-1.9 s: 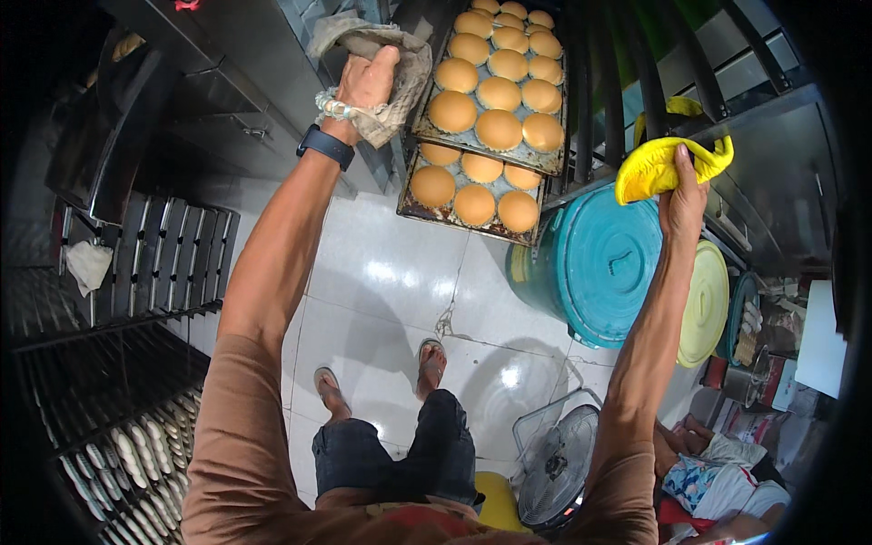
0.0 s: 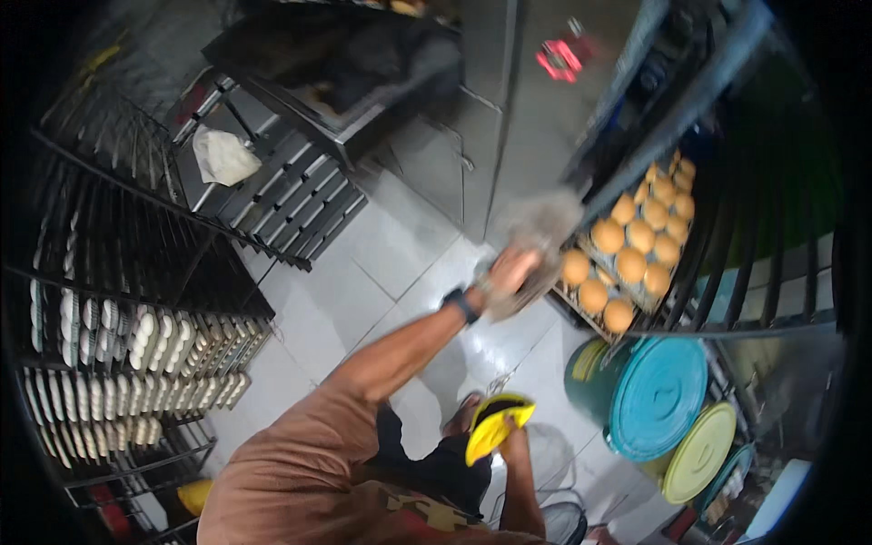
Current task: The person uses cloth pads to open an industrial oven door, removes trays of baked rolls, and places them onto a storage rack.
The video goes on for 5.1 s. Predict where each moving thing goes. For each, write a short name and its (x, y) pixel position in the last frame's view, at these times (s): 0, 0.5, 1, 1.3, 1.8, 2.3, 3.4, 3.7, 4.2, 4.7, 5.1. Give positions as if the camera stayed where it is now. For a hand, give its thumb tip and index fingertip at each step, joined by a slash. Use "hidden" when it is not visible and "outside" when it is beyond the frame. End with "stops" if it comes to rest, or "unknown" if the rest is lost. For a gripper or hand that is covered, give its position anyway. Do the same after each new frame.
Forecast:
grey-beige cloth: (529, 248) (280, 228) (261, 235) (235, 242) (246, 234) (219, 248) (216, 266) (103, 252) (53, 273) (273, 359) (251, 435)
yellow oven mitt pad: (496, 424) (474, 146) (360, 45) hidden hidden (393, 74) (268, 73) (284, 217) (400, 368) (464, 495) (460, 515)
left hand: (521, 267)/(527, 273) (265, 251)/(282, 246) (267, 227)/(279, 215) (267, 210)/(277, 197) (248, 234)/(259, 216) (239, 241)/(249, 224) (220, 267)/(219, 243) (111, 264)/(99, 221) (85, 311)/(58, 264) (277, 366)/(278, 352) (262, 423)/(259, 419)
right hand: (505, 413)/(502, 405) (463, 184)/(480, 169) (358, 54)/(367, 27) unknown

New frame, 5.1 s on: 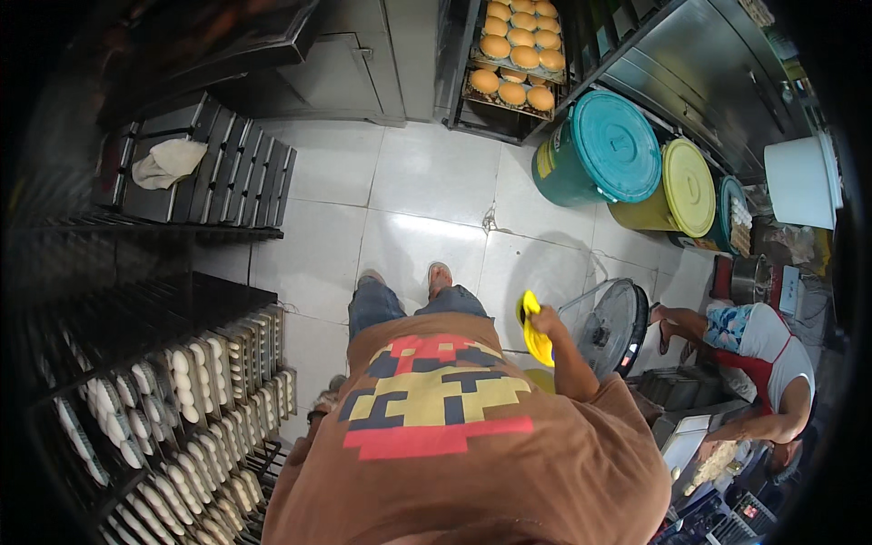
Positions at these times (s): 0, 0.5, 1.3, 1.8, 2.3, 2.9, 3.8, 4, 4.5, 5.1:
grey-beige cloth: (327, 398) (309, 320) (321, 381) (329, 382) (333, 368) (326, 359) (267, 281) (263, 271) (219, 275) (210, 259)
yellow oven mitt pad: (537, 328) (516, 306) (443, 255) (376, 203) (364, 44) (283, 37) (282, 39) (284, 38) (288, 38) (280, 39)
left hand: (328, 377)/(324, 380) (304, 320)/(306, 317) (313, 378)/(318, 378) (320, 374)/(317, 377) (334, 364)/(335, 370) (338, 363)/(328, 362) (275, 286)/(261, 265) (274, 291)/(255, 261) (234, 276)/(207, 258) (220, 258)/(196, 241)
right hand: (527, 315)/(531, 314) (507, 293)/(508, 291) (464, 240)/(452, 232) (410, 170)/(381, 170) (370, 45)/(368, 36) (270, 58)/(265, 28) (276, 58)/(263, 31) (279, 57)/(265, 30) (280, 56)/(269, 28) (274, 57)/(262, 34)

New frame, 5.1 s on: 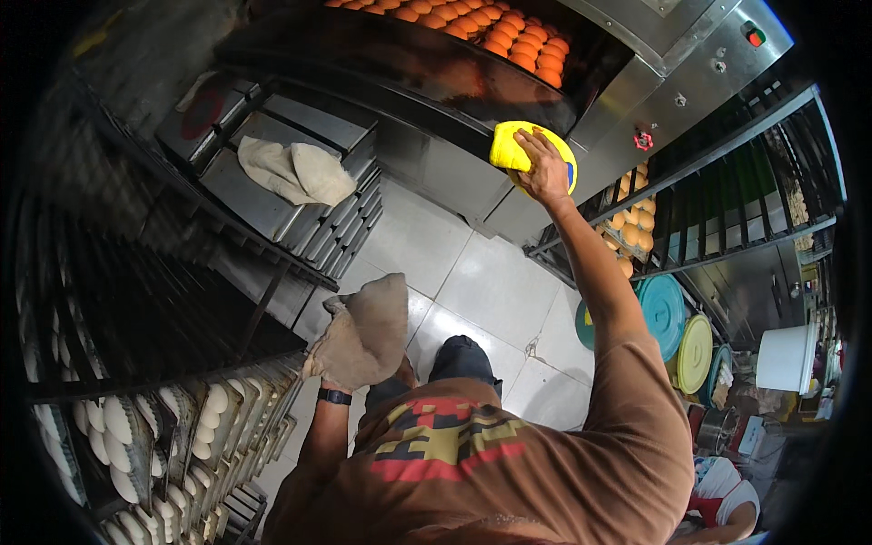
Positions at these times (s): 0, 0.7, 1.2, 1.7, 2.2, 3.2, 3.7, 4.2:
grey-beige cloth: (362, 332) (412, 269) (413, 205) (388, 180) (400, 122) (407, 48) (480, 37) (497, 41)
yellow oven mitt pad: (533, 155) (529, 159) (528, 158) (600, 104) (731, 76) (744, 80) (701, 102) (579, 105)
left hand: (378, 337)/(348, 302) (437, 259)/(412, 219) (434, 219)/(404, 185) (413, 185)/(385, 158) (419, 131)/(394, 104) (433, 47)/(425, 38) (510, 40)/(516, 33) (513, 36)/(512, 31)
right hand: (515, 165)/(518, 135) (513, 169)/(517, 134) (514, 168)/(518, 136) (597, 116)/(609, 103) (733, 65)/(738, 50) (738, 54)/(744, 46) (711, 105)/(712, 100) (587, 97)/(577, 97)

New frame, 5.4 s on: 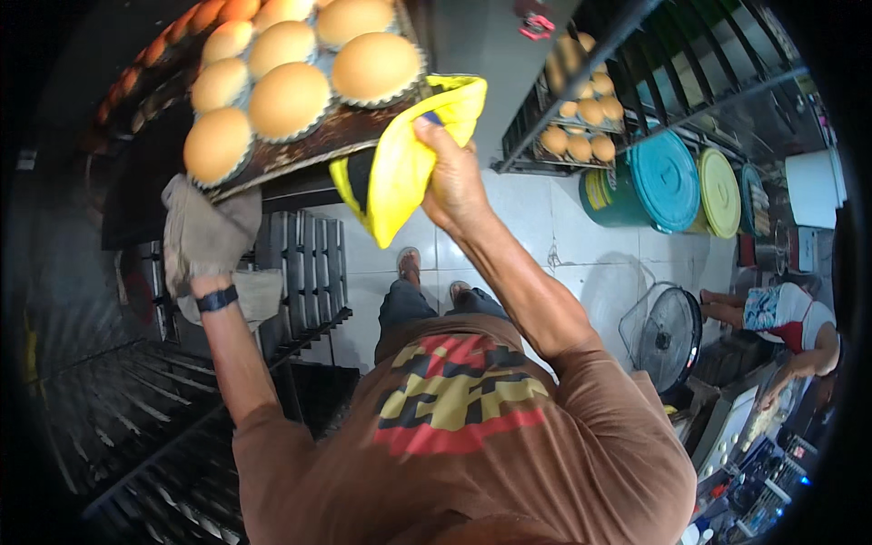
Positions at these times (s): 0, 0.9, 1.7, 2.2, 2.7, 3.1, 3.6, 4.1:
grey-beige cloth: (208, 232) (402, 445) (543, 292) (540, 278) (548, 247) (542, 201) (563, 206) (691, 261)
yellow oven mitt pad: (405, 157) (604, 389) (643, 298) (636, 284) (627, 250) (636, 292) (638, 365) (670, 414)
metal tray of baked rolls: (300, 68) (529, 346) (602, 197) (596, 188) (596, 162) (610, 129) (635, 121) (635, 121)
left hand: (241, 184)/(208, 181) (433, 417)/(411, 409) (553, 284)/(554, 281) (550, 269)/(551, 267) (569, 246)/(556, 228) (558, 196)/(542, 187) (579, 208)/(568, 199) (696, 267)/(690, 262)
right hand: (419, 123)/(412, 114) (615, 377)/(608, 363) (649, 289)/(648, 282) (642, 273)/(639, 266) (638, 236)/(631, 231) (646, 284)/(638, 281) (646, 361)/(641, 357) (672, 410)/(671, 407)

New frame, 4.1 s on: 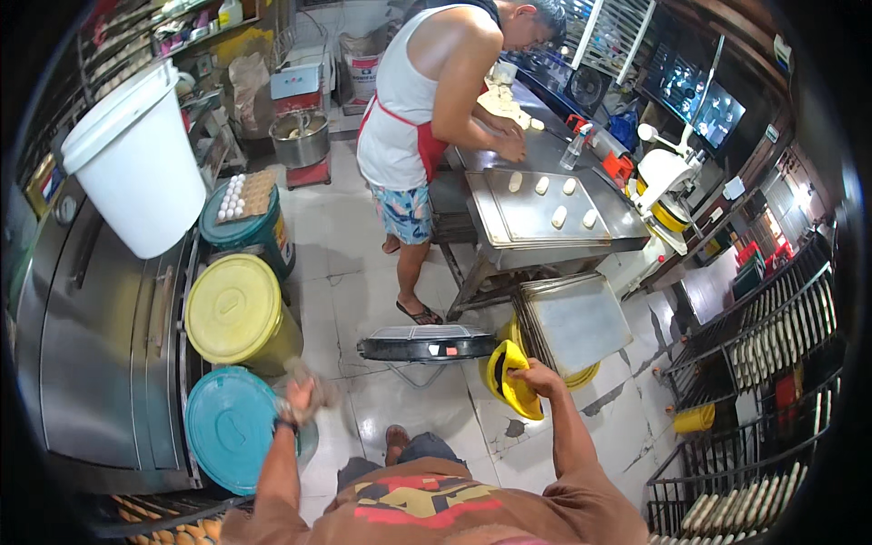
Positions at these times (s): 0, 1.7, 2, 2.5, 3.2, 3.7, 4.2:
grey-beige cloth: (305, 391) (273, 1) (278, 3) (286, 7) (302, 247) (368, 312) (472, 401)
yellow oven mitt pad: (514, 379) hidden hidden hidden (480, 456) (373, 507) outside
left hand: (308, 382)/(307, 388) outside unknown

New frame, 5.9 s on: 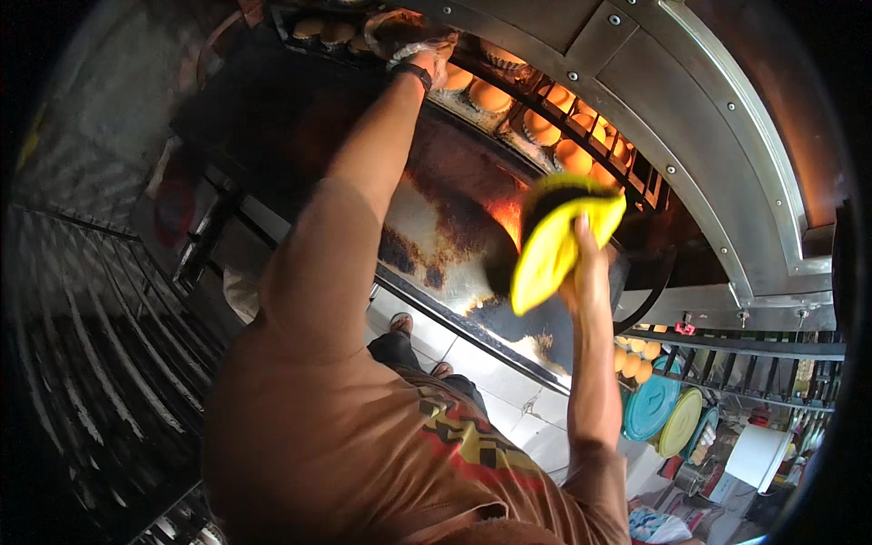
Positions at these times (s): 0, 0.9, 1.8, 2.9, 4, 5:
grey-beige cloth: (409, 37) (388, 334) (449, 531) (551, 444) (564, 437) (286, 188)
yellow oven mitt pad: (563, 234) (579, 351) (579, 522) (608, 461) (595, 444) (548, 337)
metal tray of baked rolls: (470, 48) (529, 233) (581, 493) (636, 402) (680, 326) hidden
left hand: (430, 61)/(435, 42) (388, 304)/(415, 282) (450, 524)/(461, 520) (558, 438)/(561, 440) (557, 435)/(558, 429) (312, 178)/(319, 158)
right hand: (580, 217)/(566, 209) (601, 333)/(597, 318) (584, 521)/(587, 508) (612, 457)/(612, 450) (600, 438)/(596, 434) (524, 353)/(530, 303)

